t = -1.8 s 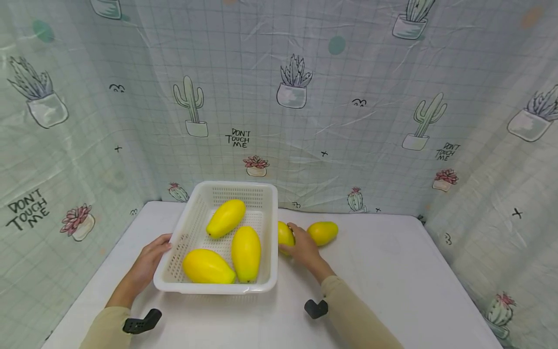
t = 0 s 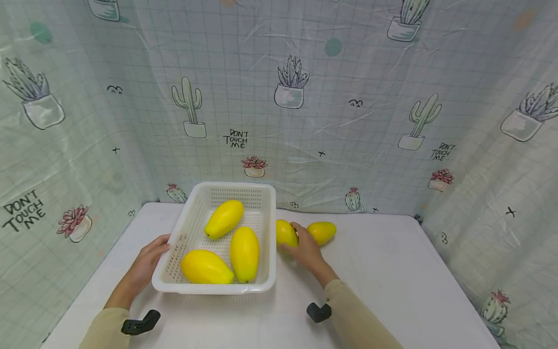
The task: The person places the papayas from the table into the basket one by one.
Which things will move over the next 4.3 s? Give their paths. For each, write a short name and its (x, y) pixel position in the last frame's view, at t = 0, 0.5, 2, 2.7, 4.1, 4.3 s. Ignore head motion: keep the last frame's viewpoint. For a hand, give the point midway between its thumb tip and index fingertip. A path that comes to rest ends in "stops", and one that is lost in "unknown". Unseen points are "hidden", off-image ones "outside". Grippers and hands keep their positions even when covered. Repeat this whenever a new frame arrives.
yellow papaya: (286, 235) (287, 235) (292, 227) (289, 223) (277, 217) (276, 215)
right hand: (284, 234) (285, 234) (292, 227) (290, 222) (287, 220) (285, 220)

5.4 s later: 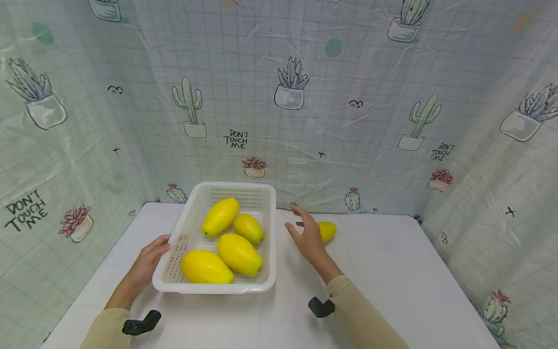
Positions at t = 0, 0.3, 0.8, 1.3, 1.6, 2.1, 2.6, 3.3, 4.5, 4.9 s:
yellow papaya: (322, 233) (322, 233) (322, 233) (322, 233) (322, 233) (318, 234) (317, 233) (313, 235) stops
right hand: (287, 215) (291, 217) (299, 217) (307, 218) (309, 219) (313, 222) (313, 225) (309, 231) stops

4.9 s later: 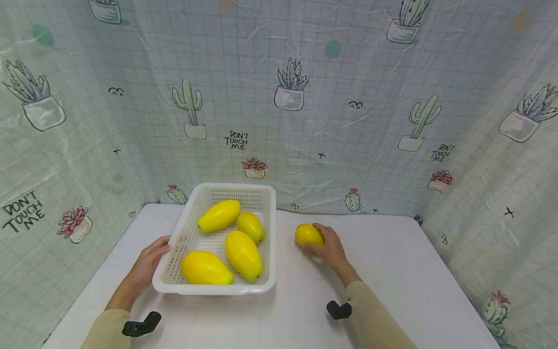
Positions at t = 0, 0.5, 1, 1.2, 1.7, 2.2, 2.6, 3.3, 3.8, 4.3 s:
yellow papaya: (310, 237) (309, 236) (306, 233) (305, 232) (300, 228) (296, 225) (289, 225) (281, 226) (268, 221) (257, 233)
right hand: (308, 234) (307, 233) (304, 231) (302, 230) (298, 226) (293, 223) (286, 222) (277, 223) (277, 222) unknown

